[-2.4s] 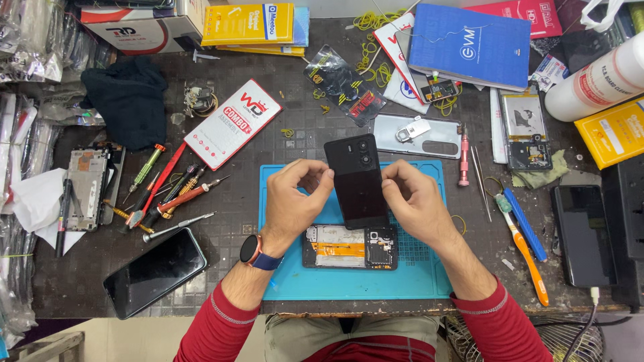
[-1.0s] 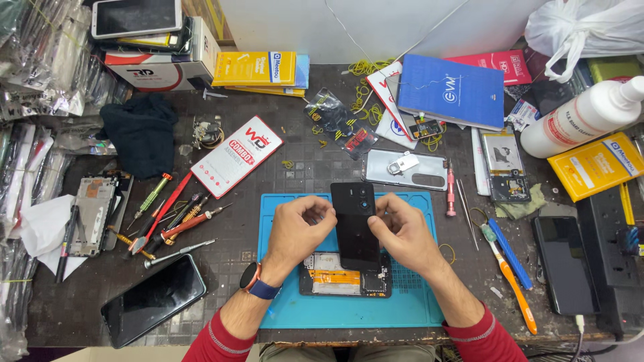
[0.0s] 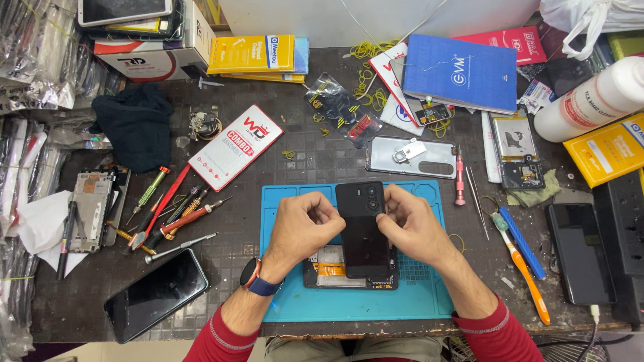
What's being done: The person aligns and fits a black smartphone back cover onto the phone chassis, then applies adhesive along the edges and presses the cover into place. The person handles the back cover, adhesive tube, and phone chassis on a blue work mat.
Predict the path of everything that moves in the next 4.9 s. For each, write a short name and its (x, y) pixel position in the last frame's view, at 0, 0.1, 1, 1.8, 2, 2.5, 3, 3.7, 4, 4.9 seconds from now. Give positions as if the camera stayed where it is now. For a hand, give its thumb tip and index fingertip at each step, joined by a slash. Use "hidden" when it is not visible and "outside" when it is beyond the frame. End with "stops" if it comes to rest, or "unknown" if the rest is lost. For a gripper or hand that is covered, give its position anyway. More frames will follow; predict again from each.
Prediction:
black phone back cover: (364, 229) (365, 230) (387, 266) (387, 269) (388, 271) (385, 270) (386, 270) (388, 262) (387, 264) (361, 259)
left hand: (339, 220)/(332, 221) (339, 220)/(332, 221) (346, 227)/(345, 224) (345, 238)/(344, 232) (346, 237)/(345, 232) (349, 224)/(349, 220) (348, 229)/(348, 224) (347, 221)/(347, 217) (347, 225)/(347, 221) (351, 230)/(345, 237)
right hand: (379, 217)/(379, 213) (380, 217)/(378, 212) (388, 243)/(377, 240) (380, 249)/(371, 247) (381, 249)/(371, 246) (380, 250)/(374, 250) (378, 249)/(372, 249) (387, 239)/(379, 237) (382, 243)/(376, 242) (379, 214)/(378, 209)

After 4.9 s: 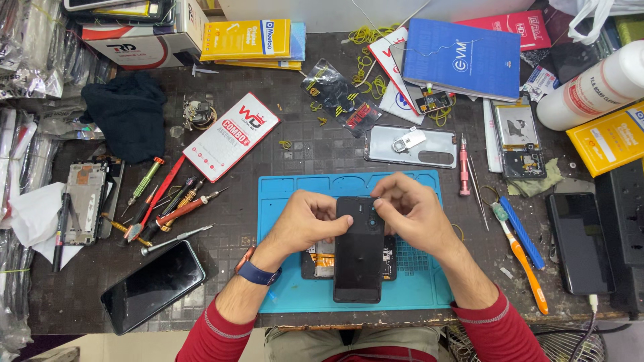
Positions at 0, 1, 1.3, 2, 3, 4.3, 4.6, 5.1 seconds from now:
black phone back cover: (359, 249) (339, 258) (341, 259) (339, 258) (344, 252) stops
left hand: (349, 220)/(343, 227) (349, 233)/(325, 235) (350, 233)/(324, 234) (350, 233)/(326, 233) (354, 225)/(348, 232) (356, 228)/(354, 225) stops
right hand: (378, 204)/(376, 199) (375, 223)/(376, 215) (375, 221)/(376, 214) (371, 221)/(372, 213) (384, 220)/(385, 214) stops

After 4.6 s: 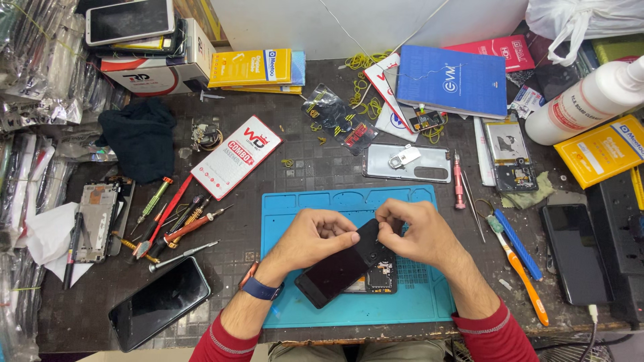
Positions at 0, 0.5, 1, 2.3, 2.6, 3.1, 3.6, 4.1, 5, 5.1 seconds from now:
black phone back cover: (343, 263) (344, 265) (358, 274) (362, 276) (362, 277) (362, 273) (360, 270) (361, 261) (352, 272) (352, 271)
left hand: (355, 238)/(354, 237) (357, 238)/(354, 238) (358, 247)/(357, 252) (352, 252)/(350, 248) (350, 248)/(346, 244) (350, 235)/(349, 236) (351, 228)/(347, 236) (361, 240)/(354, 244) (359, 250)/(350, 251) (360, 249)/(351, 249)
right hand: (382, 228)/(384, 223) (384, 229)/(386, 224) (383, 236)/(388, 237) (375, 236)/(383, 243) (375, 236)/(383, 242) (376, 232)/(378, 237) (380, 225)/(382, 232) (382, 214)/(384, 220) (376, 227)/(376, 220) (377, 226)/(376, 221)

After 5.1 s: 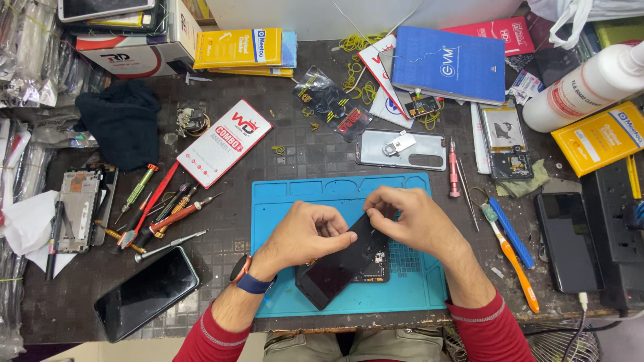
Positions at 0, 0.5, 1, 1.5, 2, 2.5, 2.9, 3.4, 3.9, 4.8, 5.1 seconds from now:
black phone back cover: (344, 260) (344, 263) (343, 259) (344, 253) (343, 252) (342, 246) (342, 246) (345, 246) (353, 257) stops
yellow and silver adhesive tube: hidden hidden hidden hidden hidden hidden hidden (546, 125) (420, 223) (402, 235) (418, 231)
small black tube cap: hidden hidden hidden hidden hidden hidden hidden (628, 109) (401, 202) (361, 233) hidden
left hand: (353, 238)/(343, 239) (352, 239)/(343, 239) (352, 234)/(343, 237) (352, 230)/(343, 234) (350, 230)/(342, 233) (349, 225)/(342, 228) (348, 225)/(342, 227) (349, 225)/(344, 228) (353, 237)/(356, 215) (356, 239)/(359, 227) (351, 226)/(353, 219)
right hand: (371, 215)/(370, 209) (371, 216)/(370, 209) (373, 213)/(373, 204) (374, 208)/(376, 198) (372, 208)/(374, 202) (408, 176)/(411, 170) (593, 91)/(614, 81) (544, 102)/(561, 91) (409, 231)/(417, 205) (405, 238)/(405, 225) (421, 233)/(421, 222)

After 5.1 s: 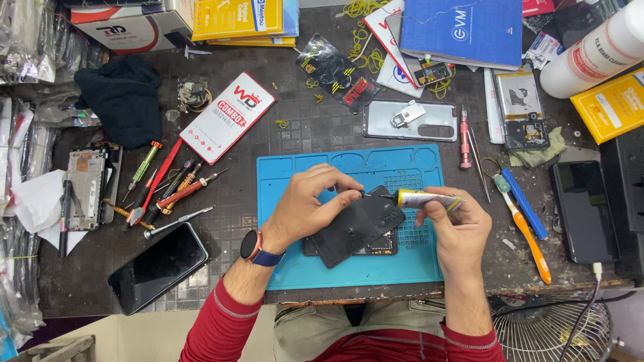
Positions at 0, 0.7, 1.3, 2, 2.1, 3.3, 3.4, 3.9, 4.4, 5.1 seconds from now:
yellow and silver adhesive tube: (426, 201) (416, 202) (405, 208) (396, 213) (396, 212) (418, 201) stops
left hand: (357, 197)/(359, 190) (358, 206)/(361, 194) (359, 208)/(359, 200) (351, 211)/(342, 205) (350, 211)/(341, 205) (303, 157)/(302, 182) (304, 153)/(307, 179) (306, 163)/(291, 183) (295, 143)/(287, 161) (275, 144)/(218, 115)
right hand: (429, 203)/(428, 192) (419, 205)/(421, 192) (405, 214)/(409, 200) (399, 216)/(402, 205) (399, 217)/(402, 206) (420, 204)/(424, 192) stops

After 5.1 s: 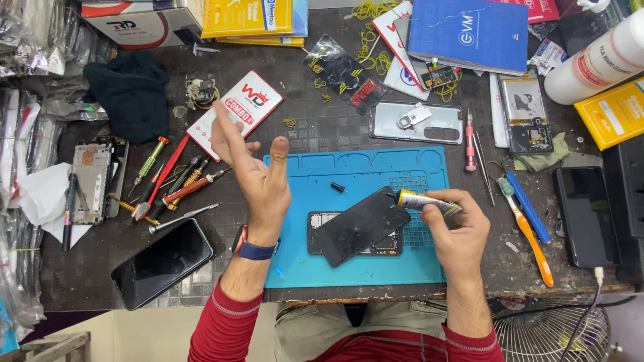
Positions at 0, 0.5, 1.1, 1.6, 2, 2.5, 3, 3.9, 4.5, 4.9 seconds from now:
yellow and silver adhesive tube: (427, 203) (426, 204) (390, 220) (384, 224) (389, 223) (399, 219) (399, 221) (362, 225) (333, 221) (334, 221)
left hand: (283, 144)/(227, 114) (334, 168)/(320, 165) (349, 255)/(345, 209) (331, 238)/(335, 207) (331, 239)/(324, 216) (327, 234)/(313, 222) (329, 227)/(306, 224) (311, 239)/(306, 213) (305, 242)/(307, 211) (306, 242)/(307, 211)
right hand: (426, 205)/(431, 195) (426, 206)/(431, 196) (396, 223)/(391, 212) (393, 221)/(386, 211) (406, 212)/(392, 210) (418, 205)/(399, 205) (415, 210)/(406, 214) (369, 222)/(361, 211) (336, 217)/(330, 206) (335, 218)/(330, 205)

